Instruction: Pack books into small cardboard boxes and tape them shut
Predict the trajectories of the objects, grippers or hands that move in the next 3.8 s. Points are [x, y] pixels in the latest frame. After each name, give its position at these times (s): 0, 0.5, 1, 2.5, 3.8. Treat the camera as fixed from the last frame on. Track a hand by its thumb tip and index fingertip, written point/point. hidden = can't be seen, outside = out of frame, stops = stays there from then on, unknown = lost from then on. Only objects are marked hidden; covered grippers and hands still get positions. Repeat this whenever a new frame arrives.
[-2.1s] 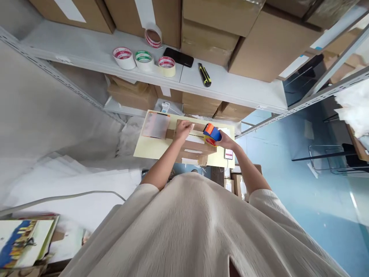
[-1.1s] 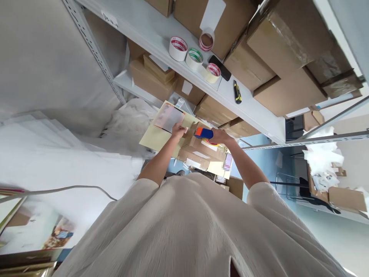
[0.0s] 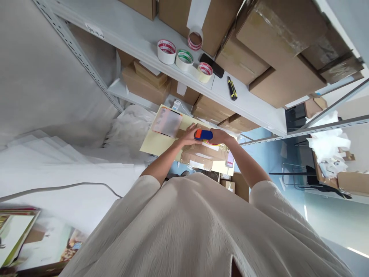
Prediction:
blue and orange tape dispenser: [204, 135] [207, 137] [231, 143] [227, 149] [232, 153]
right hand: [209, 143]/[209, 136] [212, 145]/[211, 138] [235, 152]/[236, 146] [231, 156]/[230, 149] [233, 150]/[231, 154]

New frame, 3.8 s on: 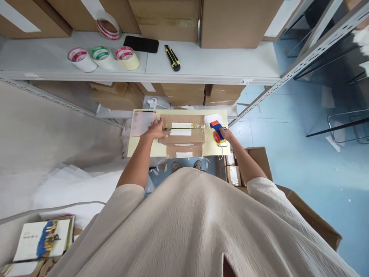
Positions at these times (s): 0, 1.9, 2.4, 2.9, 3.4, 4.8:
blue and orange tape dispenser: [219, 132] [197, 139] stops
small cardboard box: [182, 133] [171, 113] [174, 128] [171, 126] [166, 124] [166, 129]
left hand: [173, 139]/[163, 117] [144, 110]/[143, 110] [153, 124]/[152, 122] [148, 115]/[145, 111] [138, 119]/[140, 120] [155, 135]/[161, 128]
right hand: [217, 128]/[220, 133] [198, 118]/[198, 113] unknown

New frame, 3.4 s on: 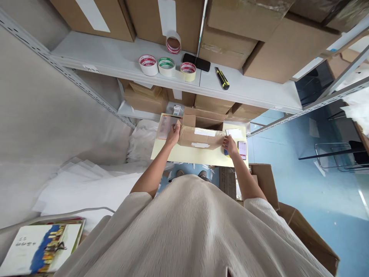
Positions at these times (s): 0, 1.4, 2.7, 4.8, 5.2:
book in white foam wrap: [166, 127] [166, 127] [166, 127] [153, 122] [153, 107]
left hand: [179, 123]/[176, 124] [191, 140]/[195, 134] [178, 128]/[177, 122] [149, 124]/[144, 123] [140, 111]/[130, 105]
right hand: [229, 133]/[222, 136] [216, 151]/[213, 146] [214, 149]/[215, 126] stops

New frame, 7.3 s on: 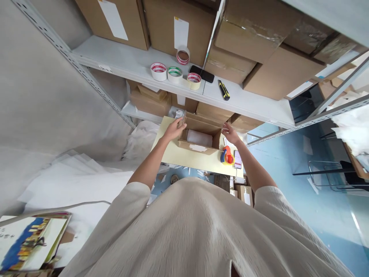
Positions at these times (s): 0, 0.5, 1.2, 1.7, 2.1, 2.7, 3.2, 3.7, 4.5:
blue and orange tape dispenser: [227, 156] [227, 156] [227, 156] [227, 156] [227, 156] [228, 154] [226, 153] [235, 144] [212, 134]
left hand: [185, 125]/[184, 118] [194, 134]/[191, 121] [192, 138]/[191, 127] [193, 134]/[192, 120] [198, 138]/[197, 127] [197, 139]/[193, 128] [196, 141]/[188, 129] [197, 140]/[185, 128] [190, 138]/[183, 128]
right hand: [219, 131]/[222, 121] [219, 125]/[222, 117] [220, 126]/[222, 118] [220, 130]/[223, 120] [215, 144]/[215, 135] [222, 153]/[223, 156] [223, 157]/[223, 158] [238, 144]/[236, 148] [214, 143]/[216, 136]

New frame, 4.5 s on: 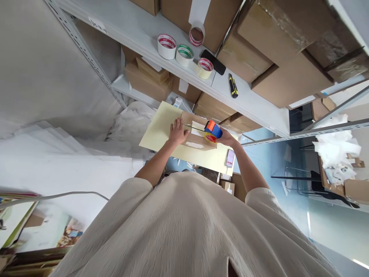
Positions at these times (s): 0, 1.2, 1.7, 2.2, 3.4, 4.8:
blue and orange tape dispenser: [213, 131] hidden [212, 127] [204, 120] [196, 121] [196, 120]
left hand: [188, 130]/[182, 118] [208, 123]/[205, 119] [200, 121]/[198, 114] unknown

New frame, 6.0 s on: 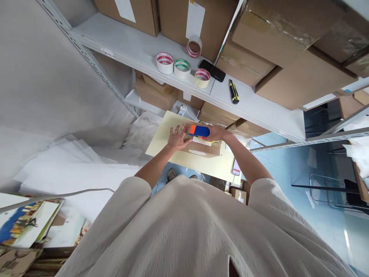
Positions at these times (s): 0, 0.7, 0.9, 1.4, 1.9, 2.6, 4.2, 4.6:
blue and orange tape dispenser: [199, 132] [202, 132] [203, 133] [212, 134] [239, 143] [235, 148] hidden [223, 155]
right hand: [202, 140]/[204, 132] [208, 142]/[206, 133] [210, 143]/[207, 133] [219, 144]/[217, 136] [242, 153]/[244, 146] [242, 156]/[240, 149] unknown

